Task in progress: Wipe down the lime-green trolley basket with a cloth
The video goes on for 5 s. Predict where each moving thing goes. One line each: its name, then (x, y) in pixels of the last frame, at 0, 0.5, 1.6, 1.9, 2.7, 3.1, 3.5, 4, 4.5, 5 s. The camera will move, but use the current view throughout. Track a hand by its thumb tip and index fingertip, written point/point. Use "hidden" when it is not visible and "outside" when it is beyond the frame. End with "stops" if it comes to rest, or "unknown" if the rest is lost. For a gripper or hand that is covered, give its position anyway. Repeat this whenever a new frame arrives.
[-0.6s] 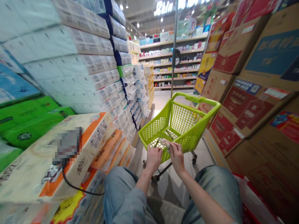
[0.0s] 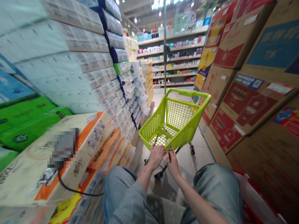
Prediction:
lime-green shopping trolley: (170, 126) (168, 125) (171, 125) (169, 124) (160, 123) (157, 124) (160, 125) (162, 125) stops
small greyish cloth: (167, 156) (168, 147) (179, 161) (180, 156) (184, 142) (173, 146) (186, 143) (178, 148) (183, 147) (192, 144)
left hand: (161, 147)/(165, 148) (160, 147)/(159, 150) (167, 149)/(164, 150) (168, 147)/(166, 148) (168, 149)/(167, 147) (164, 149)/(161, 151) (170, 151)/(169, 153) (171, 152)/(171, 153) (167, 150)/(165, 152) (175, 152)/(173, 154)
right hand: (168, 157)/(165, 152) (166, 150)/(166, 148) (175, 159)/(174, 157) unknown

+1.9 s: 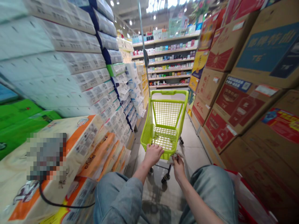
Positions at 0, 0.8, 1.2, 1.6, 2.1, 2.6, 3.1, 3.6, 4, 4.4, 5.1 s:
lime-green shopping trolley: (164, 126) (154, 125) (152, 126) (155, 127) (157, 127) (156, 127) (158, 128) (157, 130) (155, 128) (153, 130) (147, 136)
small greyish cloth: (176, 159) (179, 144) (168, 149) (181, 145) (173, 151) (178, 150) (187, 146) (185, 154) (184, 148) (182, 156) (184, 152)
left hand: (164, 150)/(161, 151) (164, 152)/(162, 150) (159, 152)/(157, 154) (165, 154)/(164, 156) (166, 155)/(166, 156) (162, 153)/(161, 156) (170, 155)/(169, 157) (176, 156)/(178, 153) (168, 151)/(165, 148) (172, 153)/(168, 150) (176, 152)/(173, 150)

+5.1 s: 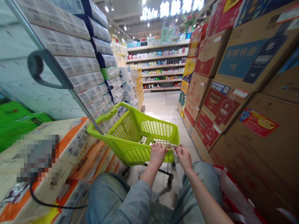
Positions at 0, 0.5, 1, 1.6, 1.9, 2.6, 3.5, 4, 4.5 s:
small greyish cloth: (175, 151) (173, 146) (156, 143) (177, 152) (174, 156) (166, 146) (148, 147) (153, 141) (135, 143)
left hand: (168, 150)/(165, 149) (151, 144)/(150, 144) (152, 144)/(151, 145) (152, 145)/(151, 145) (152, 145)/(152, 145) (143, 142)/(143, 136) (123, 142)/(122, 139) (124, 142)/(123, 140) (122, 142)/(122, 135)
right hand: (175, 147)/(175, 147) (175, 143)/(174, 142) (161, 147)/(159, 142) (176, 152)/(177, 153) (173, 154)/(174, 155) (170, 149)/(168, 145) (154, 146)/(145, 141) (155, 142)/(156, 138) (138, 144)/(139, 142)

